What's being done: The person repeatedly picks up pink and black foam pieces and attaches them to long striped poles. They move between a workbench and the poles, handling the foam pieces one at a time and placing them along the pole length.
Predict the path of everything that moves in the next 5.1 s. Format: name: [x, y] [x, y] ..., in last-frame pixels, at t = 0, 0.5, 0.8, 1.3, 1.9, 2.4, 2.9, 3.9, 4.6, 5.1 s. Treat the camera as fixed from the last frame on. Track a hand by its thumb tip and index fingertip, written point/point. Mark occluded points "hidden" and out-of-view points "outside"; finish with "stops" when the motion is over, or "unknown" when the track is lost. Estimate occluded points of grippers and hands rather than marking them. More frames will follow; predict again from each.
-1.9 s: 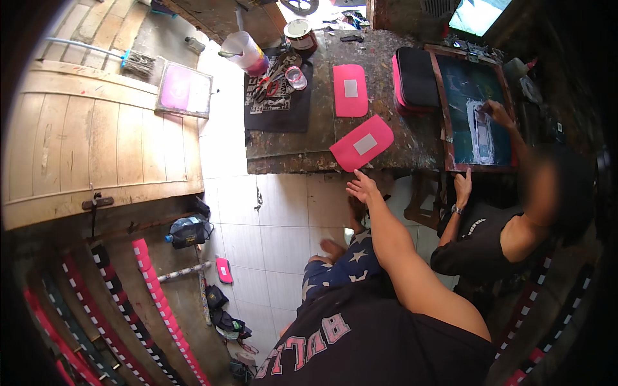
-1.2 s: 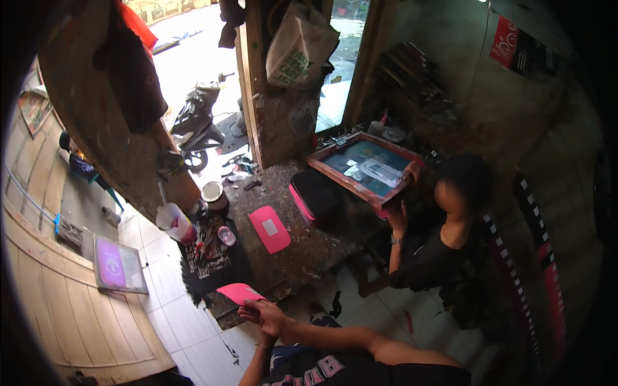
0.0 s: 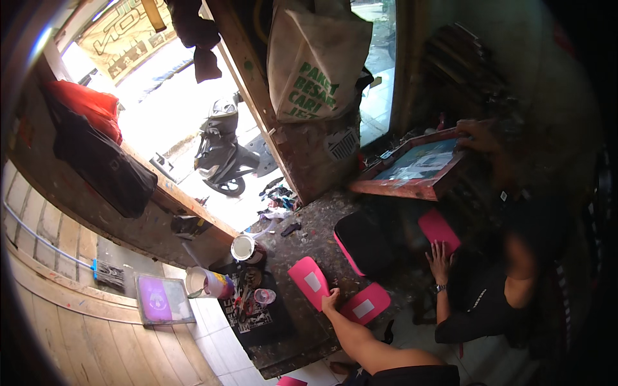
pink foam piece with white rectangle: [292, 382] [269, 355] [261, 353] [271, 357] [275, 349] [259, 358] [263, 362] [269, 372] outside outside
pink foam piece with white rectangle: [312, 282] [309, 315] [301, 380] [294, 379] [301, 363] [290, 378] [290, 374] outside outside hidden
pink foam piece with white rectangle: [365, 306] [365, 306] [365, 306] [365, 306] [365, 306] [361, 307] [357, 307] [373, 385] outside hidden
left hand: outside [254, 365]/[255, 359] [262, 366]/[262, 355] [271, 376]/[264, 363] [278, 368]/[266, 355] [273, 380]/[255, 370] outside/[260, 378] outside/[270, 379] outside outside
right hand: [324, 296]/[333, 291] [314, 319]/[312, 309] [295, 375]/[283, 363] [297, 369]/[292, 355] [322, 341]/[321, 332] [355, 306]/[355, 298] [350, 298]/[350, 294] [382, 371]/[386, 367] outside unknown

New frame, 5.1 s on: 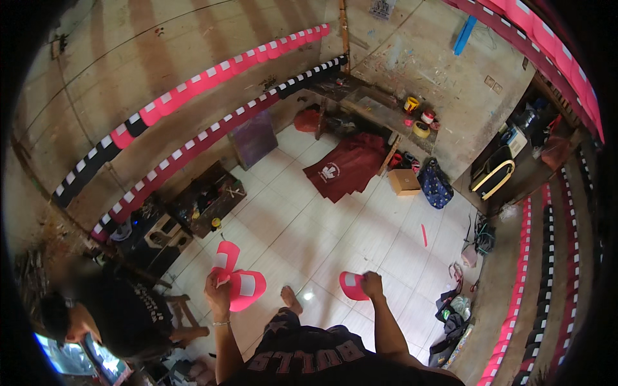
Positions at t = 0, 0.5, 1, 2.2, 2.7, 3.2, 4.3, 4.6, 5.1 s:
pink foam piece with white rectangle: [225, 259] [270, 143] [282, 72] [278, 25] [295, 16] [311, 17] [304, 31] [300, 31] [273, 75]
pink foam piece with white rectangle: [245, 289] [274, 179] [289, 98] [286, 46] [302, 37] [322, 41] [339, 24] [339, 24] hidden
pink foam piece with white rectangle: [353, 285] [363, 279] [345, 137] [336, 29] [333, 26] [333, 26] [333, 26] [333, 26] hidden
left hand: [228, 282]/[218, 271] [264, 162]/[260, 152] [281, 85]/[276, 78] [283, 26]/[274, 23] [300, 20]/[292, 14] [312, 22]/[307, 16] [296, 26]/[294, 26] [295, 33]/[294, 31] [278, 74]/[270, 74]
right hand: [362, 281]/[364, 280] [370, 280]/[372, 284] [356, 144]/[354, 144] [340, 27]/[338, 23] [325, 38]/[322, 37] [332, 36]/[330, 35] [352, 30]/[352, 30] [316, 38]/[309, 44] [276, 73]/[262, 74]

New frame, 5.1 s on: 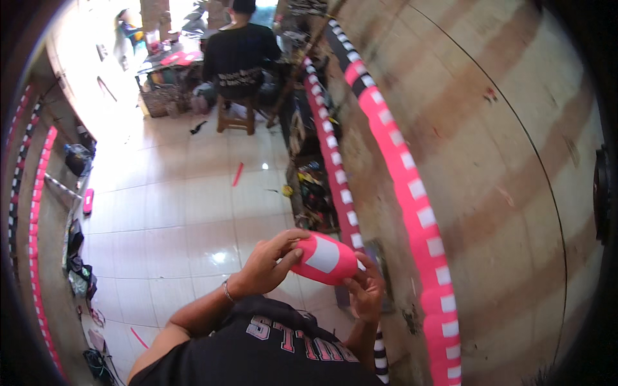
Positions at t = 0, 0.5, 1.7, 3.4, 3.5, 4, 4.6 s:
pink foam piece with white rectangle: [325, 259] [224, 175] outside hidden hidden hidden hidden
pink foam piece with white rectangle: hidden hidden [184, 58] [184, 58] [184, 58] [184, 58] [154, 44]
left hand: [300, 252]/[307, 235] [203, 166]/[203, 160] [202, 105]/[201, 111] [137, 146]/[138, 150] [135, 134]/[136, 138] [118, 103]/[117, 106] [145, 69]/[149, 67]
right hand: [346, 280]/[360, 254] [241, 179]/[239, 173] outside [172, 33]/[168, 35] [171, 53]/[169, 56] [185, 78]/[185, 81] [154, 46]/[152, 47]

